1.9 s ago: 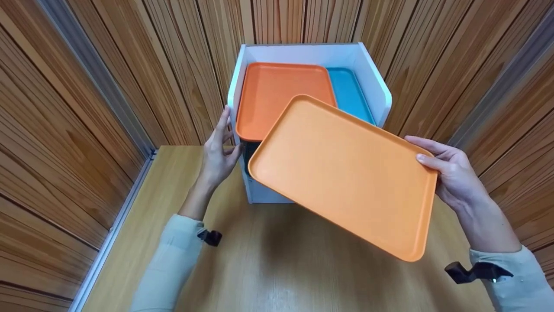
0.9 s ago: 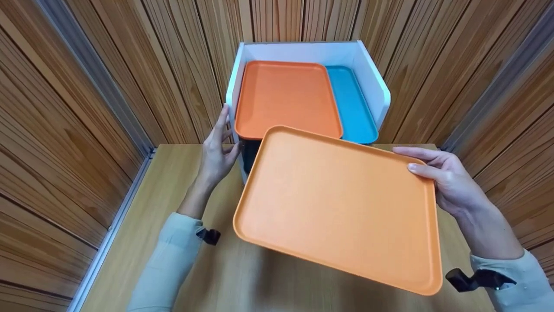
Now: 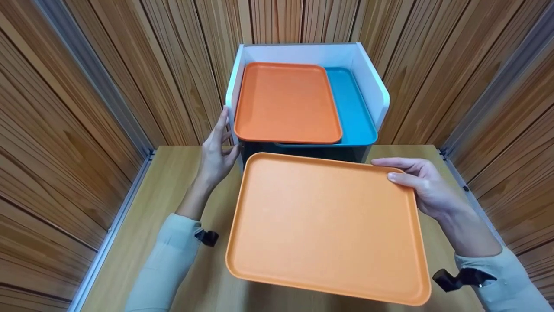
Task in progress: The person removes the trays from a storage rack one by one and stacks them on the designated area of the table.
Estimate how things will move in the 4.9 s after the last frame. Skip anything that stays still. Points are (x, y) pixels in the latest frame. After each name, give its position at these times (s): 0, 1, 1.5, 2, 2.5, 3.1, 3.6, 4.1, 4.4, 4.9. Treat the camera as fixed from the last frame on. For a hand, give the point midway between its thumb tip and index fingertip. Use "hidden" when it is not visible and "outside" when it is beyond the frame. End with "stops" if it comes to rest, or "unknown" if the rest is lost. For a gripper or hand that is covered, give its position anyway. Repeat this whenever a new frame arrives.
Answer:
light orange tray: (329, 222) (323, 219) (319, 229) (314, 238) (308, 247) (304, 250) (302, 250) (300, 242) stops
right hand: (385, 170) (369, 176) (362, 183) (353, 193) (344, 204) (341, 209) (338, 213) (338, 207) (337, 209) (342, 208)

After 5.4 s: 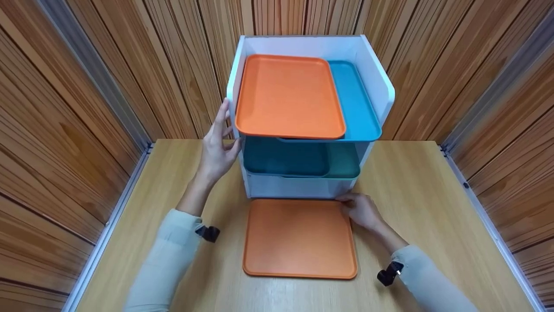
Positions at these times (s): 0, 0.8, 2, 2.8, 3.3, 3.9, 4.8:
right hand: (342, 203) (345, 198) (358, 169) (364, 108) (358, 94) (347, 100) (333, 105)

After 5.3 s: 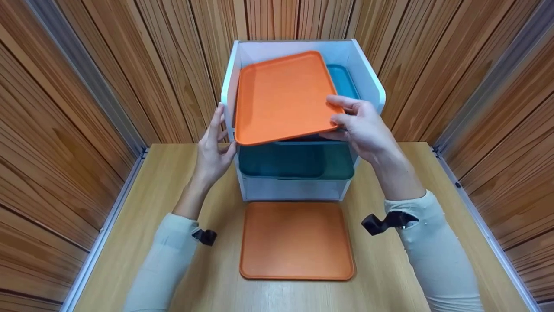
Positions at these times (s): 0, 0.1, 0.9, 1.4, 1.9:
red-orange tray: (287, 96) (288, 96) (294, 99) (298, 103) (303, 109)
right hand: (331, 106) (333, 105) (347, 104) (354, 106) (364, 109)

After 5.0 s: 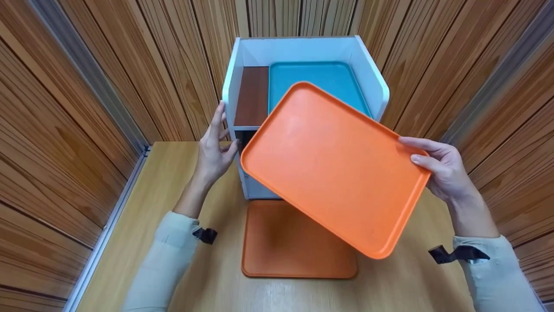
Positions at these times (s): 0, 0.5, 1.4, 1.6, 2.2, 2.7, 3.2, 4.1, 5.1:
red-orange tray: (334, 164) (334, 182) (334, 213) (333, 221) (326, 234) (322, 243) (317, 245) (310, 241) (305, 236)
right hand: (411, 150) (409, 157) (400, 174) (395, 178) (381, 189) (368, 198) (357, 201) (347, 201) (342, 197)

